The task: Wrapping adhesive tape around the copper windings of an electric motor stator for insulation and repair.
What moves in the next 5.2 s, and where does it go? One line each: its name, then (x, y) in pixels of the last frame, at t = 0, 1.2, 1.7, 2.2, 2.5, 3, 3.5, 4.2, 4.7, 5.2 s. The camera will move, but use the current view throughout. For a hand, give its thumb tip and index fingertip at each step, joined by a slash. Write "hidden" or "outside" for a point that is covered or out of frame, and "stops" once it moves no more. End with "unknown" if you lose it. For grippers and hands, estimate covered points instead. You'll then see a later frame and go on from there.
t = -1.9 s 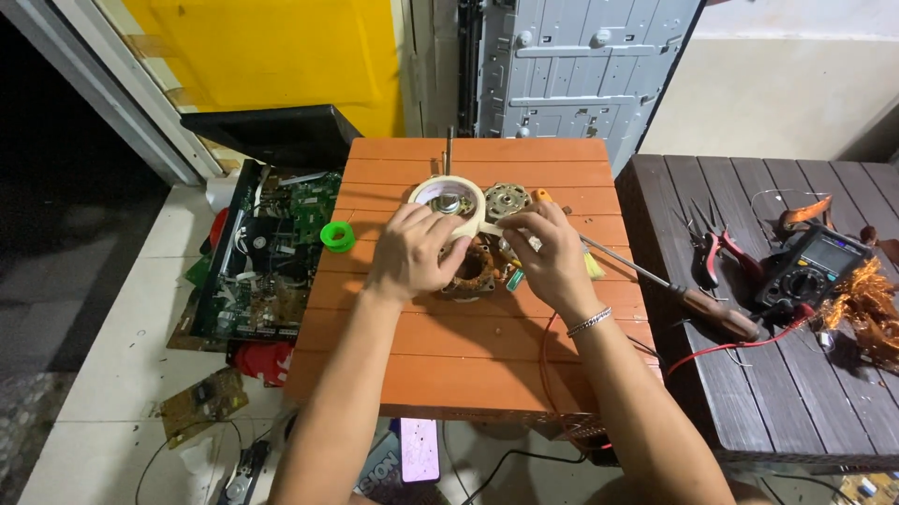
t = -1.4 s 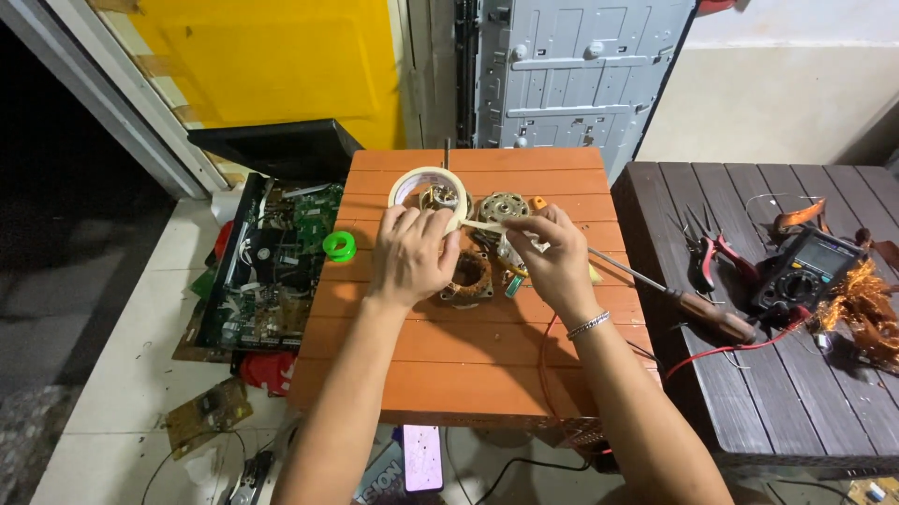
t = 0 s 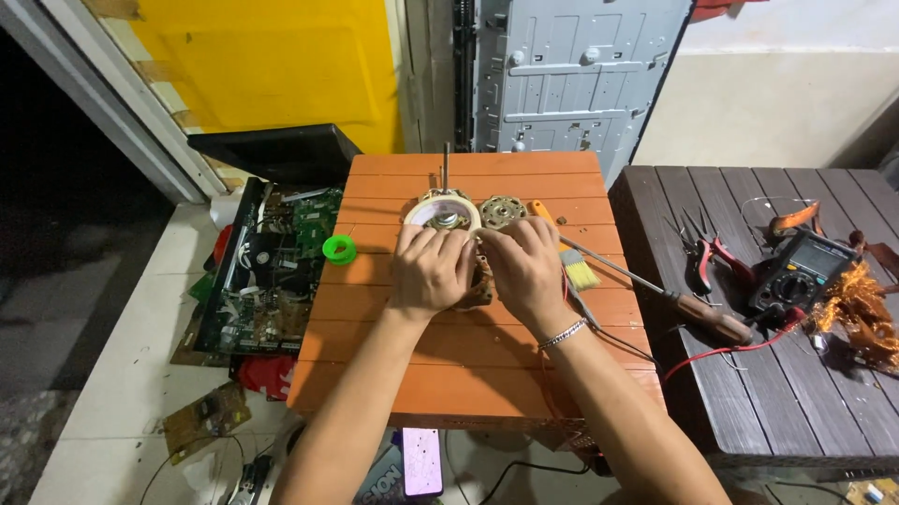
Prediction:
roll of masking tape: (441, 224) (385, 226) stops
strip of masking tape: hidden (519, 223) (471, 244) (464, 252) (448, 264) (455, 282) (465, 296) stops
left hand: (475, 239)/(468, 238) (411, 223)/(404, 224) (468, 261)/(461, 260) (440, 251)/(438, 250) (422, 269)/(419, 267) (454, 289)/(436, 269) (442, 306)/(439, 300) stops
right hand: (483, 237)/(479, 229) (515, 229)/(517, 207) (476, 270)/(468, 232) (488, 264)/(488, 225) (475, 272)/(472, 256) (483, 281)/(477, 274) (488, 296)/(488, 279) (490, 296)/(493, 283) (494, 298)/(495, 276) (491, 290)/(492, 270)

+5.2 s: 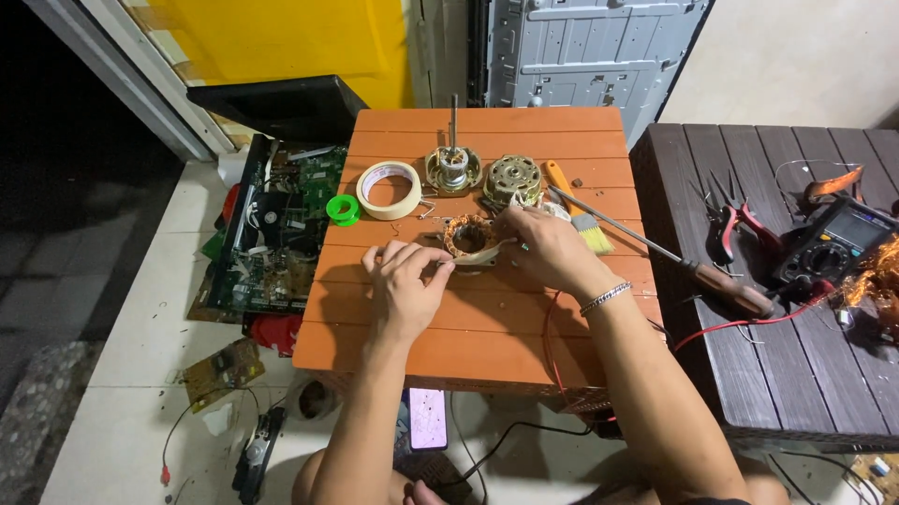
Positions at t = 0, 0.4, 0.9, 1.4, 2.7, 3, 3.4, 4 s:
left hand: (450, 264)/(448, 261) (446, 261)/(448, 257) (442, 259)/(443, 252) (440, 257)/(440, 251) (474, 259)/(440, 209) (476, 262)/(446, 216) (479, 261)/(449, 218) (465, 275)/(443, 213)
right hand: (504, 254)/(506, 232) (506, 252)/(498, 227) (501, 253)/(500, 230) (498, 253)/(493, 231) (505, 252)/(493, 221) (507, 249)/(490, 205) (503, 245)/(494, 202) (496, 259)/(484, 245)

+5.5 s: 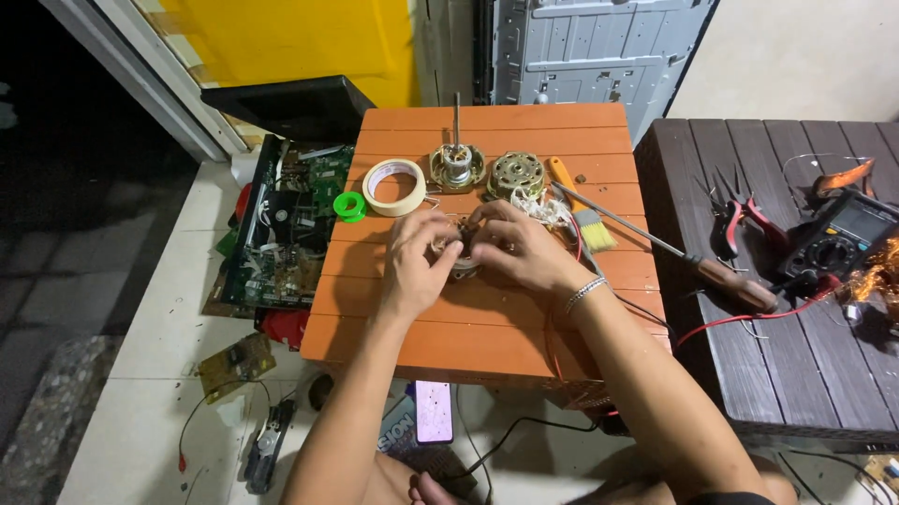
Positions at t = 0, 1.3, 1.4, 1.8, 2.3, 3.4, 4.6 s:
roll of masking tape: (393, 187) (393, 187) (393, 187) (393, 187) (393, 187) (393, 187) (426, 144)
left hand: (458, 245)/(457, 237) (445, 246)/(435, 230) (447, 245)/(437, 225) (437, 267)/(421, 234) (438, 246)/(436, 241) (438, 244)/(434, 244) (442, 178)/(431, 169)
right hand: (472, 255)/(482, 249) (466, 244)/(482, 244) (466, 245)/(479, 244) (466, 248)/(482, 245) (464, 246)/(480, 245) (475, 252)/(476, 242) (508, 201)/(500, 180)

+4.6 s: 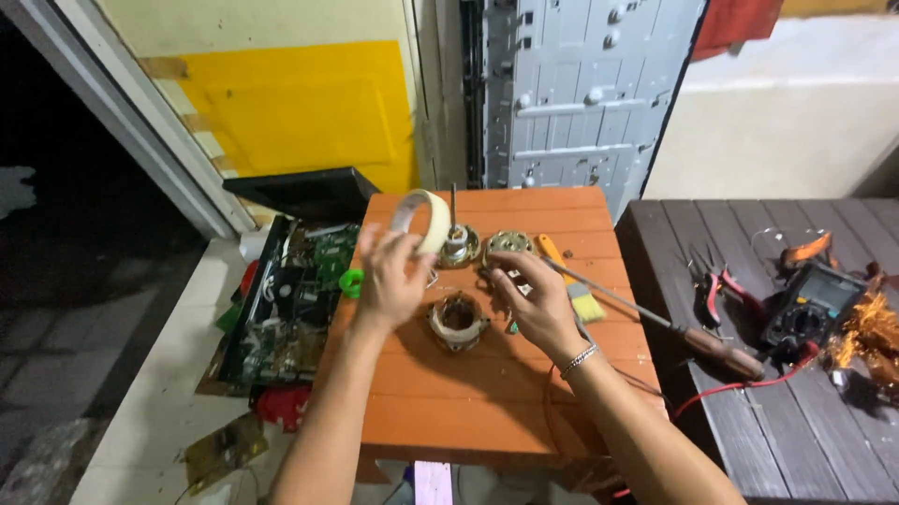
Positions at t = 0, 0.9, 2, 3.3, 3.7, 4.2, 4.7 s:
roll of masking tape: (420, 224) (437, 245) (434, 244) (436, 252) (441, 254) (436, 248) (424, 243)
left hand: (434, 254)/(424, 246) (463, 270)/(460, 259) (454, 269)/(451, 257) (459, 277)/(460, 266) (459, 278)/(459, 265) (459, 275)/(458, 260) (448, 265)/(439, 260)
right hand: (494, 273)/(486, 255) (464, 258)/(469, 243) (472, 259)/(475, 262) (471, 256)/(474, 254) (475, 263)/(481, 265) (466, 258)/(469, 253) (475, 261)/(474, 266)

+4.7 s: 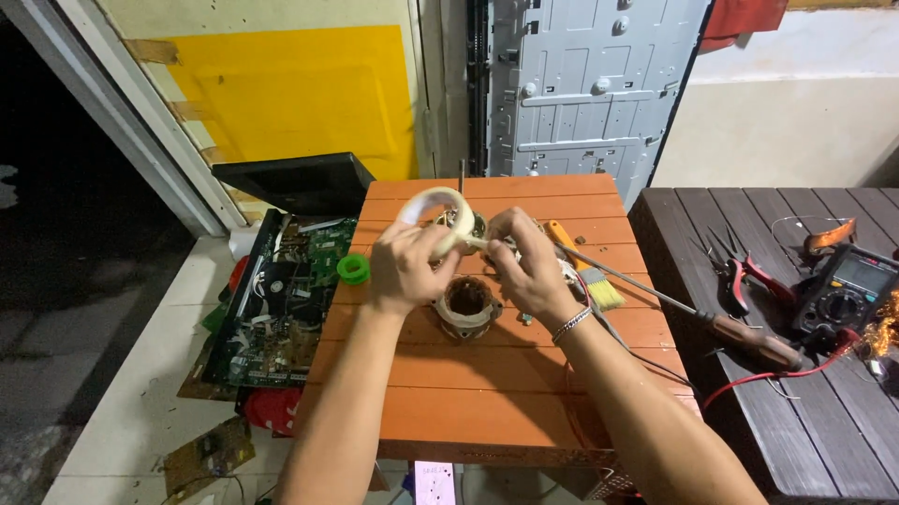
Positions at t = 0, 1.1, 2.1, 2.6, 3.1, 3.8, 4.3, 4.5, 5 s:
roll of masking tape: (434, 222) (439, 213) (430, 212) (437, 212) (431, 226) (378, 225) (382, 236) stops
strip of masking tape: (476, 243) (481, 233) (471, 242) hidden hidden (481, 234) (486, 233) (485, 230) (489, 276)
left hand: (459, 247)/(449, 242) (466, 244)/(458, 232) (460, 242)/(455, 228) (459, 246)/(466, 227) (459, 247)/(456, 242) (404, 229)/(397, 229) (415, 226)/(418, 231) (465, 294)/(435, 295) (448, 285)/(445, 259)
right hand: (494, 239)/(491, 245) (485, 238)/(497, 198) (476, 245)/(483, 241) (472, 244)/(480, 239) (463, 246)/(470, 247) (486, 229)/(489, 222) (491, 235)/(490, 225) (491, 238)/(488, 221) (482, 264)/(477, 264)

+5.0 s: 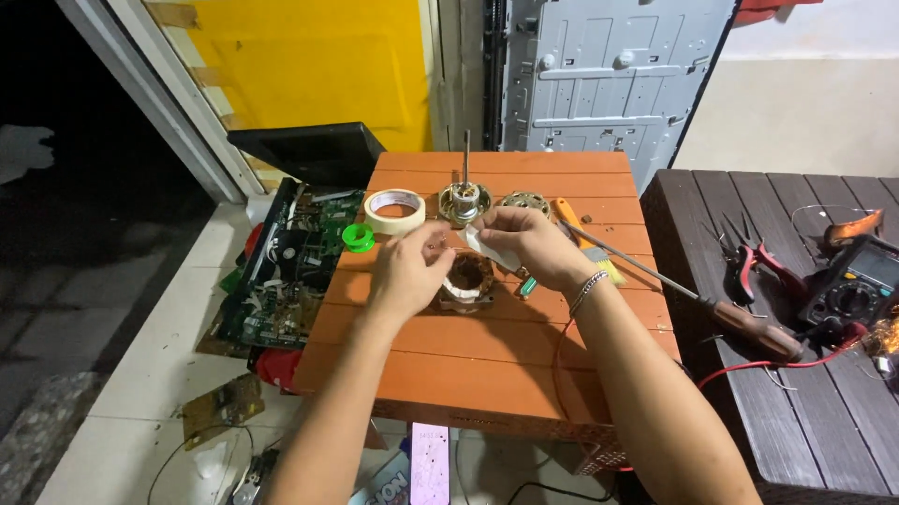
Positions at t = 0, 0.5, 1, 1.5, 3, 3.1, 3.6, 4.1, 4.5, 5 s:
strip of masking tape: (490, 248) (496, 251) (490, 247) (462, 226) (468, 239) (468, 241) (470, 245) (466, 250) (470, 251) (474, 257)
left hand: (451, 255)/(449, 230) (471, 231)/(472, 230) (467, 222)/(465, 226) (443, 229)/(445, 225) (443, 244)/(443, 241) (443, 244)/(443, 242) (445, 250)/(445, 249) (451, 259)/(443, 259) (455, 261)/(440, 263) (452, 262)/(438, 267)
right hand: (484, 236)/(479, 236) (486, 224)/(489, 238) (499, 184)/(498, 204) (469, 240)/(463, 217) (488, 245)/(490, 240) (485, 246)/(488, 240) (488, 249)/(486, 246) (492, 255)/(492, 252) (490, 268)/(496, 261) (494, 279)/(497, 273)

